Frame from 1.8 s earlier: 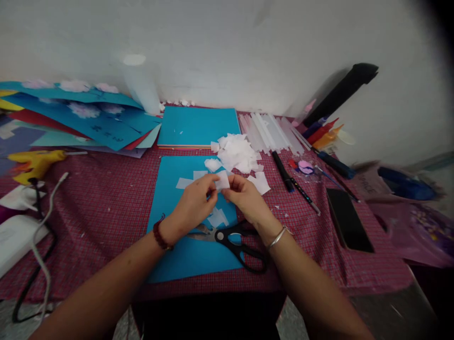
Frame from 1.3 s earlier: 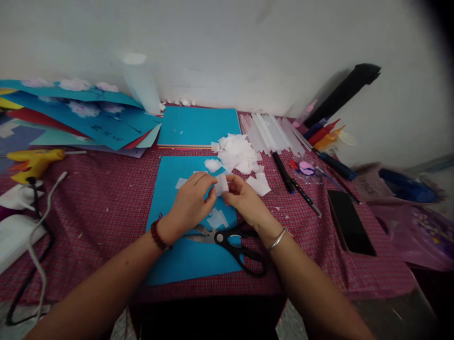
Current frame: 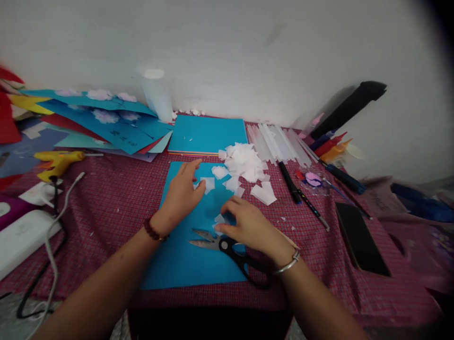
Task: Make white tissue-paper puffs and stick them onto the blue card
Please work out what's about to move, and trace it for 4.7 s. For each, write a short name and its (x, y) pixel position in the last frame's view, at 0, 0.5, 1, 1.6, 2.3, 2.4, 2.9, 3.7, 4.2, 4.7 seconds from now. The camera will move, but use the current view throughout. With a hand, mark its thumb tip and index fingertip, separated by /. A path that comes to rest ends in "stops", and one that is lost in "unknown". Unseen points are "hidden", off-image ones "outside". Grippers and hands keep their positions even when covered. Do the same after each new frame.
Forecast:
small white tissue square: (220, 223) (239, 194) (238, 187) (237, 187) hidden hidden hidden hidden hidden hidden
small white tissue square: (208, 185) (208, 185) (208, 185) (213, 179) (208, 185) (210, 186) (217, 151) (229, 153) hidden hidden
small white tissue square: (193, 188) (193, 188) (193, 187) hidden hidden hidden (192, 189) (192, 189) (192, 188) (206, 181)
left hand: (202, 181)/(203, 162) (197, 179)/(199, 174) (193, 189)/(199, 179) (204, 186)/(208, 189) (192, 188)/(209, 182) (200, 188)/(216, 186) (217, 147)/(224, 147) (225, 149)/(226, 148) (187, 188)/(194, 184) (200, 177)/(202, 180)
right hand: (223, 221)/(223, 217) (237, 189)/(242, 193) (244, 189)/(244, 179) (274, 184)/(272, 177) (239, 191)/(223, 182) (237, 188)/(224, 184) (243, 154)/(234, 150) (265, 194)/(255, 187) (279, 191)/(270, 185) (276, 194)/(270, 187)

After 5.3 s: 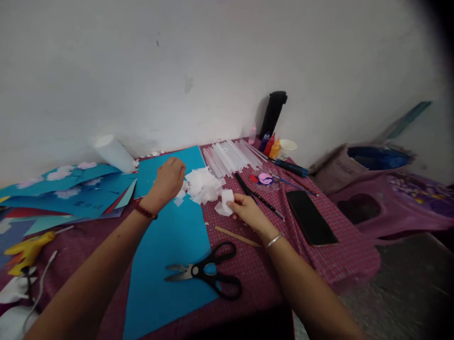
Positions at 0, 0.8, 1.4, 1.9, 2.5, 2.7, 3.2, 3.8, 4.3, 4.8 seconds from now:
white tissue-paper strip: (226, 202) (209, 222) (198, 238) (193, 246) (147, 242) (147, 242) (137, 234) (140, 238) (147, 234) (155, 238)
left hand: (187, 169)/(187, 172) (206, 231)/(204, 230) (201, 243)/(195, 252) (205, 243)/(209, 240) (164, 229)/(175, 228) (159, 227)/(170, 219) (154, 233)/(158, 223) (148, 228)/(161, 245) (158, 228)/(166, 242) (170, 235)/(174, 244)
right hand: (228, 204)/(226, 205) (220, 208)/(222, 209) (207, 227)/(204, 222) (206, 227)/(204, 228) (217, 209)/(214, 209) (215, 194)/(208, 188) (217, 273)/(204, 262) (156, 229)/(164, 231) (164, 224)/(169, 223) (166, 228)/(171, 226)

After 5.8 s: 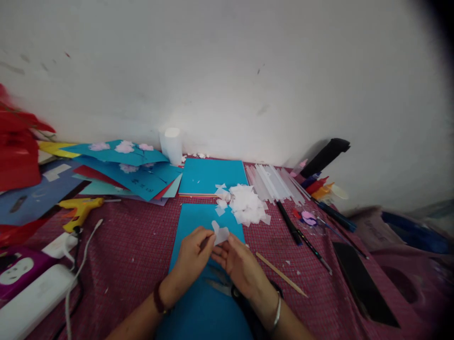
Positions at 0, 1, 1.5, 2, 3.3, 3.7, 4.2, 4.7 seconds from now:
white tissue-paper strip: (220, 234) (232, 239) (219, 246) (219, 243) (230, 288) (233, 300) (225, 298) (231, 321)
left hand: (215, 237)/(217, 243) (221, 249)/(222, 235) (213, 236)/(212, 237) (212, 234)/(213, 222) (220, 247)/(245, 264) (242, 296)/(243, 297) (222, 276)/(241, 299) outside
right hand: (228, 237)/(221, 232) (232, 239)/(224, 231) (233, 236)/(224, 233) (229, 253)/(232, 253) (241, 262)/(246, 262) (245, 274)/(254, 278) (251, 269)/(244, 272) (238, 318)/(236, 309)

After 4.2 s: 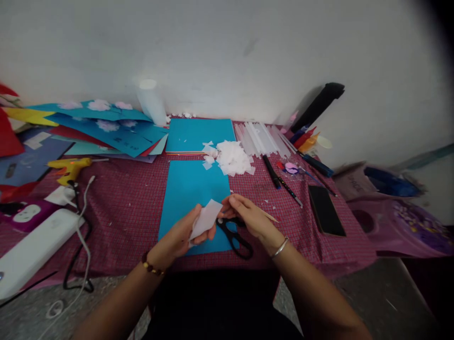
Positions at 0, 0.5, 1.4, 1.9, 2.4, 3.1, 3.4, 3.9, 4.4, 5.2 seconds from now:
black-handled scissors: (231, 230) (231, 230) (231, 230) (227, 226) (232, 218) (233, 187) (239, 188) (240, 182) (237, 187) (236, 181)
white tissue-paper strip: (206, 219) (209, 230) (206, 233) (185, 216) (192, 194) (201, 169) (210, 170) (211, 168) (208, 162) (206, 170)
left hand: (202, 204)/(220, 220) (215, 241)/(226, 245) (211, 255)/(221, 248) (192, 204)/(192, 213) unknown
right hand: (228, 198)/(224, 204) (212, 225)/(213, 222) (209, 222)/(205, 209) (243, 236)/(230, 217) (247, 233)/(232, 211) (237, 195)/(227, 174) (240, 191)/(231, 172) (245, 179)/(236, 171) (249, 179)/(232, 180) (244, 174)/(230, 177)

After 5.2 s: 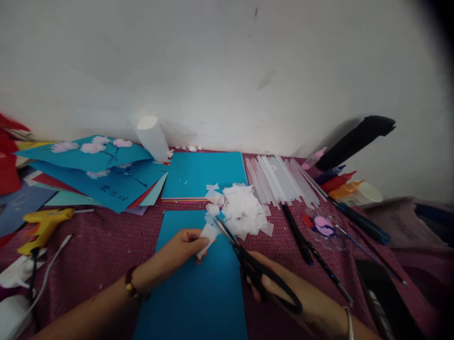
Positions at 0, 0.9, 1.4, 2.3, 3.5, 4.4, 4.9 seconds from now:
black-handled scissors: (248, 260) (244, 269) (246, 326) (242, 337) (242, 337) (242, 337) (243, 333)
white tissue-paper strip: (206, 240) (213, 235) (193, 282) hidden hidden hidden hidden
left hand: (211, 240)/(205, 252) (216, 250)/(223, 236) (191, 293)/(198, 265) (178, 305)/(186, 295) (173, 312)/(183, 311) (177, 307)/(185, 303) (172, 290)/(179, 283)
right hand: (262, 282)/(239, 261) (252, 297)/(233, 263) outside/(245, 321) (210, 306)/(202, 282) (213, 260)/(206, 238) (244, 242)/(238, 235) outside

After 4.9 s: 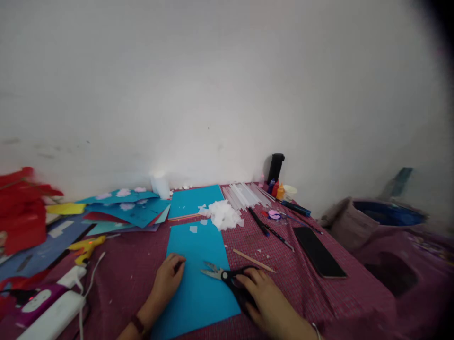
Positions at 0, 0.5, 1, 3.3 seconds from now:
black-handled scissors: (231, 279) (245, 267) (258, 243) (250, 245)
left hand: (184, 260)/(187, 260) (211, 228)/(212, 222) unknown
right hand: (250, 302)/(234, 280) (267, 288)/(251, 267) (273, 253)/(262, 245) (256, 266)/(250, 262)

